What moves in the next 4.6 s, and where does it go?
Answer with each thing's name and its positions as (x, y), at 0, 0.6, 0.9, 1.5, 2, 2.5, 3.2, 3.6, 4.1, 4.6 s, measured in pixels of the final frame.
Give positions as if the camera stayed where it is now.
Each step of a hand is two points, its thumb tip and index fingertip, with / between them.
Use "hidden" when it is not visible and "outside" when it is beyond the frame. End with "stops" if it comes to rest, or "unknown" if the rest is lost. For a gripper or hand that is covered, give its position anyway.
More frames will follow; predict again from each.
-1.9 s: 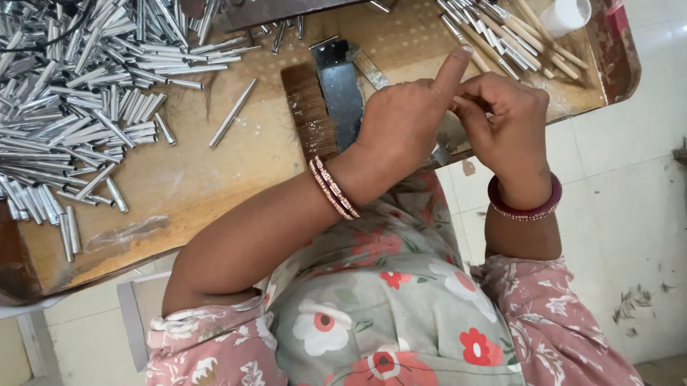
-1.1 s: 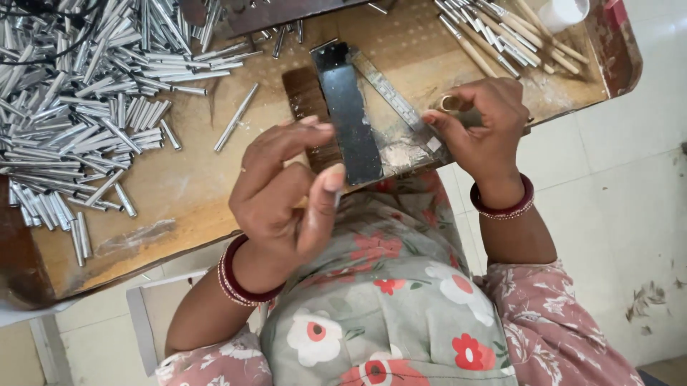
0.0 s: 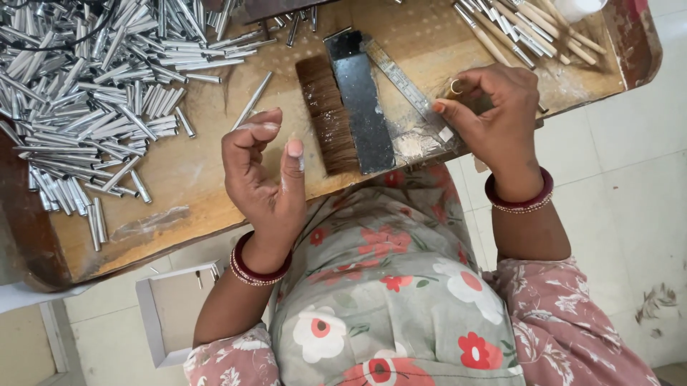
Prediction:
tuft of brown bristles: hidden (475, 109) (458, 151) (446, 158) (467, 141) (429, 163) (425, 186) (426, 189) (415, 190) (384, 173)
silver metal ferrule: hidden hidden hidden hidden hidden (403, 168) (411, 187) (400, 188) (399, 191) (392, 188)
left hand: (294, 142)/(271, 134) (382, 145)/(365, 128) (433, 154)/(438, 149) (436, 165)/(437, 173) (220, 81)/(210, 72) (383, 179)/(385, 160) (378, 196)/(393, 178) (371, 193)/(383, 180) (390, 194)/(386, 186) (390, 198)/(390, 188)
right hand: (434, 100)/(458, 89) (487, 103)/(487, 108) (491, 150)/(483, 141) (440, 162)/(453, 155) (486, 150)/(498, 129) (455, 159)/(445, 153) (431, 179)/(439, 174) (407, 220)/(416, 177) (439, 257)/(435, 165) (414, 199)/(421, 185)

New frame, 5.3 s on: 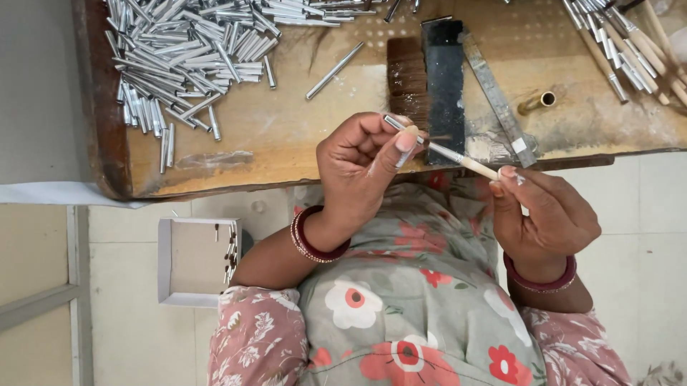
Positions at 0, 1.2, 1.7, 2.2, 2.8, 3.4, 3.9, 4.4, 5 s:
tuft of brown bristles: (423, 136) hidden (460, 181) (486, 188) (517, 179) (476, 187) hidden hidden hidden
silver metal ferrule: (401, 128) (463, 198) (466, 192) (488, 202) (526, 194) (474, 214) hidden hidden hidden
wooden stick with metal tips: (488, 173) (587, 66) stops
left hand: (403, 140)/(401, 127) (451, 183)/(451, 179) (471, 200)/(462, 181) (474, 206)/(482, 190) (481, 240)/(482, 219) (485, 202)/(481, 203) (399, 106)/(388, 66) (435, 169)/(429, 91) (396, 144)/(395, 109)
right hand: (494, 176)/(508, 171) (466, 210)/(475, 196) (464, 207)/(479, 201) (484, 215)/(508, 206) (534, 202)/(536, 194) (489, 222)/(493, 220) outside (457, 158)/(474, 132) (427, 145)/(434, 145)

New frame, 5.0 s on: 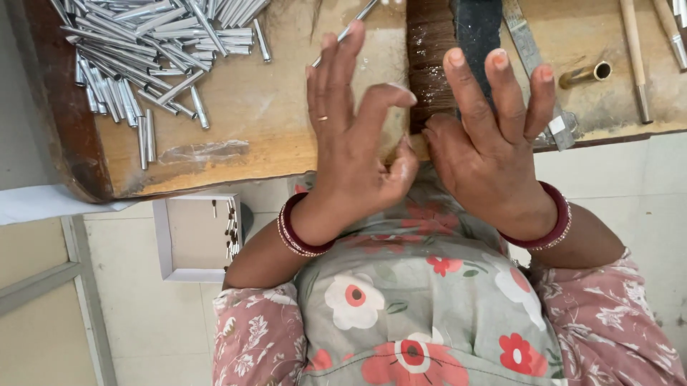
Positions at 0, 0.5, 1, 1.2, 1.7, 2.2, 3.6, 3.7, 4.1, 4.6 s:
small brass tube: (586, 74) (586, 74) (586, 74) (586, 74) (586, 74) hidden (595, 67) (604, 73) (595, 67) (585, 64)
tuft of brown bristles: hidden (437, 113) (480, 148) (486, 160) (591, 70) (571, 77) hidden hidden hidden hidden
left hand: (401, 132)/(401, 93) (419, 126)/(418, 117) (483, 157)/(473, 157) (491, 171)/(484, 173) (562, 124)/(635, 5) (535, 90)/(607, 5) (384, 51)/(370, 56) (381, 56)/(368, 54) (371, 87)/(358, 76) (367, 91)/(356, 81)
right hand: (436, 130)/(443, 130) (454, 127)/(464, 122) (482, 156)/(504, 157) (469, 188)/(491, 157) (614, 68)/(606, 72) (572, 74)/(582, 77) (548, 75)/(578, 63) (566, 73)/(596, 61) (552, 76)/(584, 66) (541, 80)/(583, 65)

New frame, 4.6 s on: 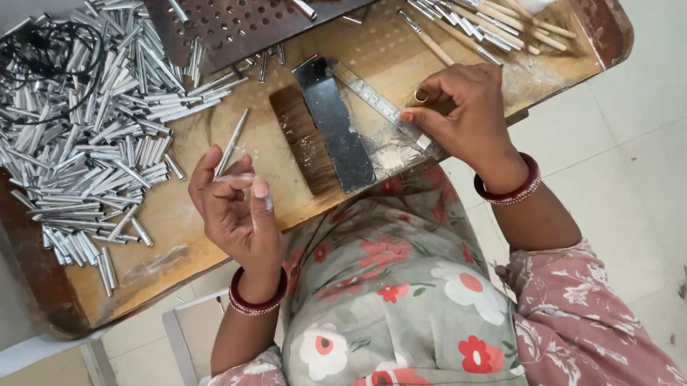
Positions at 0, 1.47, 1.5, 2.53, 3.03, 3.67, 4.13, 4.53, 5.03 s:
tuft of brown bristles: hidden (415, 168) (419, 168) (439, 141) (439, 143) (424, 154) (398, 185) (394, 191) (387, 201)
silver metal ferrule: hidden hidden hidden hidden hidden hidden (385, 209) (374, 197) (375, 203)
left hand: (258, 182)/(249, 178) (406, 169)/(411, 178) (407, 169)/(413, 179) unknown
right hand: (403, 115)/(427, 95) (418, 178)/(427, 156) (416, 177)/(427, 159) (448, 142)/(461, 124) (447, 147)/(459, 132) (432, 159)/(438, 147) (406, 185)/(407, 176) (405, 185)/(403, 179) (391, 198)/(398, 188)

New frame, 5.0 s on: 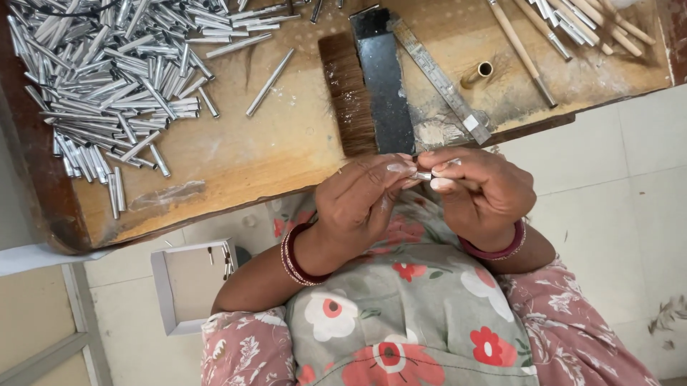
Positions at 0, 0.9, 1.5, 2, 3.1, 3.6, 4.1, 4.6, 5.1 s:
wooden stick with metal tips: (521, 49) (521, 49) (521, 49) (521, 49) (440, 152) (524, 32) stops
tuft of brown bristles: (434, 176) (434, 179) hidden hidden (329, 135) hidden hidden hidden (420, 164)
silver metal ferrule: (421, 176) (415, 179) (425, 181) (381, 143) (351, 139) (411, 177) (417, 191) (412, 187) (423, 199)
left hand: (389, 177)/(401, 164) (400, 183)/(397, 174) (374, 184)/(388, 168) (388, 162)/(388, 150) (353, 148)/(349, 139) (418, 194)/(404, 176) (395, 181)/(398, 178) (384, 167)/(387, 170) (419, 187)/(432, 182)
right hand: (438, 174)/(446, 165) (439, 247)/(449, 153) (436, 177)/(445, 165) (446, 127)/(459, 115) (454, 142)/(465, 139) (419, 196)/(427, 171) (422, 202)/(434, 185) (418, 199)/(431, 185) (423, 213)/(439, 199)

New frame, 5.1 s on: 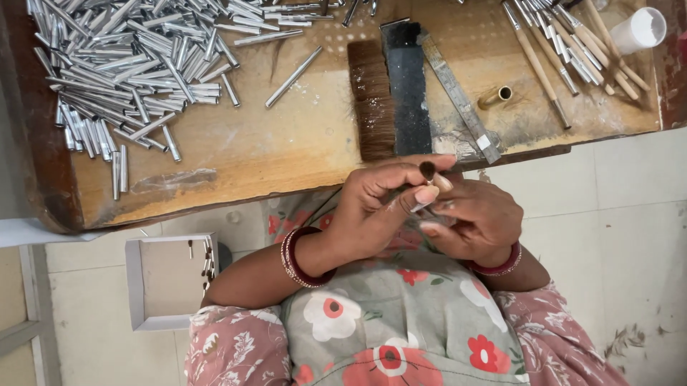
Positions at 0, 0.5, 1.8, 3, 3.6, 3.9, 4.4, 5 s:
tuft of brown bristles: (427, 169) (497, 151) hidden hidden hidden hidden hidden hidden
silver metal ferrule: (427, 204) (504, 169) hidden hidden hidden hidden hidden hidden
tuft of brown bristles: hidden hidden hidden (419, 121) (428, 149) (412, 151) (454, 160) (494, 86)
left hand: (427, 192)/(439, 187) (461, 222)/(459, 202) (404, 148)/(364, 78) (369, 142)/(367, 127) (427, 155)/(423, 160) (394, 145)/(394, 154) (446, 153)/(440, 158) (478, 92)/(509, 31)
right hand: (425, 217)/(441, 205) (509, 177)/(515, 172) (411, 149)/(428, 135) (425, 124)/(436, 123) (427, 167)/(436, 144) (472, 150)/(491, 129) (469, 154)/(474, 149) (508, 72)/(511, 85)

